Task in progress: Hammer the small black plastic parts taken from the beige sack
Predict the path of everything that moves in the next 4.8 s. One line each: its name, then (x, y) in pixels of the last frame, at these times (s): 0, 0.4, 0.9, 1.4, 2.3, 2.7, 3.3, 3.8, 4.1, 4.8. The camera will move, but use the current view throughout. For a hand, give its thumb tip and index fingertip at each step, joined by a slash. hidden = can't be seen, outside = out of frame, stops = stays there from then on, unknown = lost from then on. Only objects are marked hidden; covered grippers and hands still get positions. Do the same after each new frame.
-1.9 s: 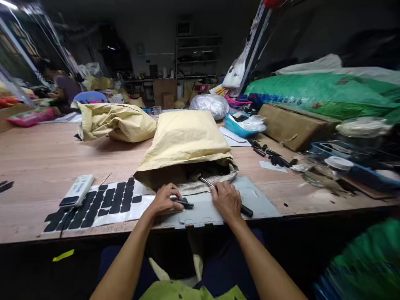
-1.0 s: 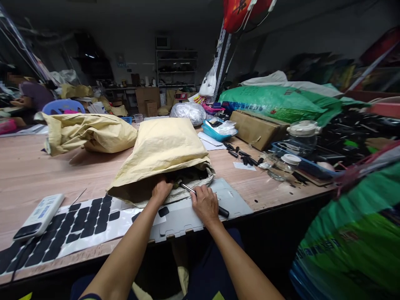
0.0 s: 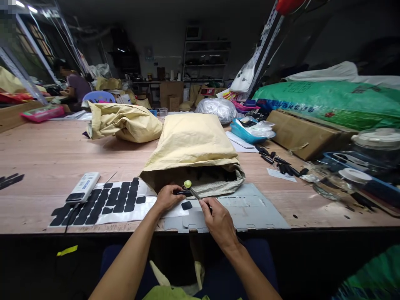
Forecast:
small yellow-faced mallet with black handle: (209, 208) (209, 207) (227, 200) (224, 196) (225, 197) (225, 197) (225, 200) (208, 210) (206, 212) (226, 201)
small black plastic part: (182, 193) (184, 192) (185, 193) (185, 219) hidden hidden hidden hidden hidden hidden
left hand: (184, 196)/(185, 191) (184, 196)/(185, 191) (185, 196)/(184, 192) (188, 228)/(186, 220) unknown
right hand: (203, 200)/(202, 205) (203, 202)/(202, 205) (214, 189)/(215, 192) (214, 189)/(217, 191) (214, 190)/(217, 191) (214, 189)/(217, 190) (214, 190)/(216, 194) (201, 204)/(197, 198) (200, 205)/(194, 197) (216, 190)/(212, 185)

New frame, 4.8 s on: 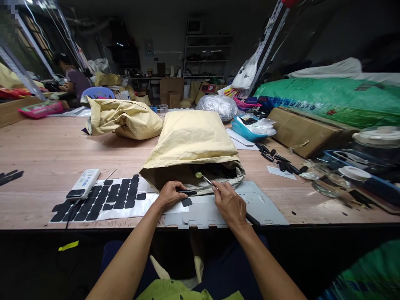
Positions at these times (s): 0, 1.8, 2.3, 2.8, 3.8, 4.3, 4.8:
small yellow-faced mallet with black handle: (226, 197) (227, 196) (226, 197) (210, 206) (224, 197) stops
small black plastic part: hidden hidden (181, 191) (182, 192) (182, 192) (183, 207) hidden
right hand: (216, 187)/(212, 182) (215, 188)/(214, 185) (214, 188)/(215, 186) (204, 199)/(199, 196) (214, 187)/(211, 182) stops

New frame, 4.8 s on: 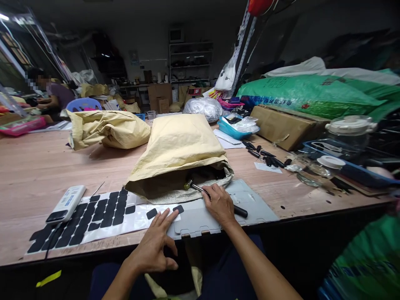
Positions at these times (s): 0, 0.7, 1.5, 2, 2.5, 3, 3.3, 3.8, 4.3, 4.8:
small yellow-faced mallet with black handle: (216, 198) (215, 199) (208, 203) (200, 214) (213, 206) (217, 197) (216, 196) (217, 197) (219, 197) (215, 197)
small black plastic part: hidden hidden (172, 199) (172, 200) (173, 200) (173, 204) (175, 253) hidden hidden hidden
left hand: (175, 272)/(177, 258) (194, 175)/(190, 166) (175, 203)/(174, 198) (175, 203)/(174, 200) (175, 203)/(174, 200) (176, 209)/(175, 204) (174, 261)/(177, 252) (196, 192)/(196, 189) (202, 180)/(202, 176) (175, 189)/(174, 185)
right hand: (204, 192)/(202, 189) (203, 194)/(202, 191) (199, 196)/(196, 193) (191, 207)/(185, 200) (201, 198)/(197, 190) (205, 190)/(203, 187) stops

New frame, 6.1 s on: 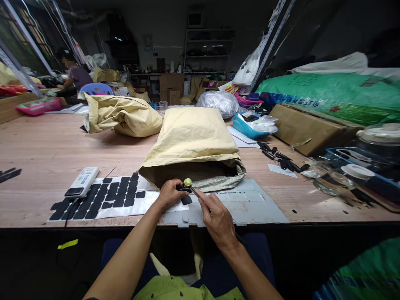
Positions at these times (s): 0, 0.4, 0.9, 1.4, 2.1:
small yellow-faced mallet with black handle: (211, 206) (214, 207) (231, 191) stops
small black plastic part: (184, 188) (184, 189) (185, 190) (182, 243) hidden
left hand: (188, 193)/(186, 190) (188, 192)/(185, 190) (186, 192)/(185, 188) (178, 246)/(184, 240) (179, 234)/(179, 240)
right hand: (203, 199)/(196, 189) (208, 200)/(200, 190) (218, 182)/(214, 177) stops

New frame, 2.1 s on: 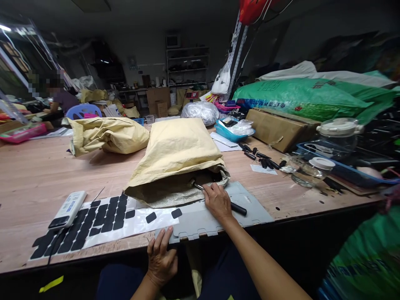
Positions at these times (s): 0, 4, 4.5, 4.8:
small yellow-faced mallet with black handle: (217, 196) (213, 195) (268, 200) (261, 190)
right hand: (205, 190)/(203, 187) (205, 190)/(202, 187) (259, 192)/(257, 190) (219, 173)/(220, 159)

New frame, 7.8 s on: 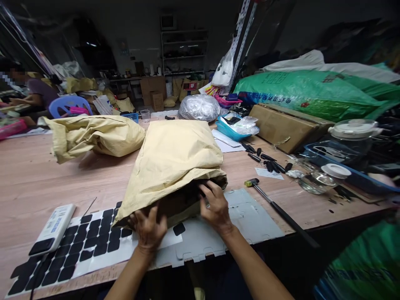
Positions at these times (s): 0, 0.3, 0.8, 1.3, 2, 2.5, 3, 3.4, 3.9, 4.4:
open beige sack of black parts: (176, 165) (180, 163) (180, 161) (179, 161) (177, 156) (180, 157) stops
left hand: (160, 215)/(156, 201) (147, 176)/(134, 159) (146, 183)/(141, 176) (140, 174)/(141, 174) (134, 176)/(136, 173) (145, 184)/(144, 182) (141, 184)/(144, 179) (138, 189)/(140, 178) (166, 163)/(163, 150) (162, 153)/(164, 154)
right hand: (202, 194)/(196, 184) (170, 160)/(175, 148) (163, 205)/(161, 210) (163, 205)/(164, 209) (163, 187)/(164, 182) (153, 214)/(152, 211) (158, 160)/(151, 159) (158, 154)/(153, 148) (184, 171)/(178, 161) (201, 159)/(201, 158)

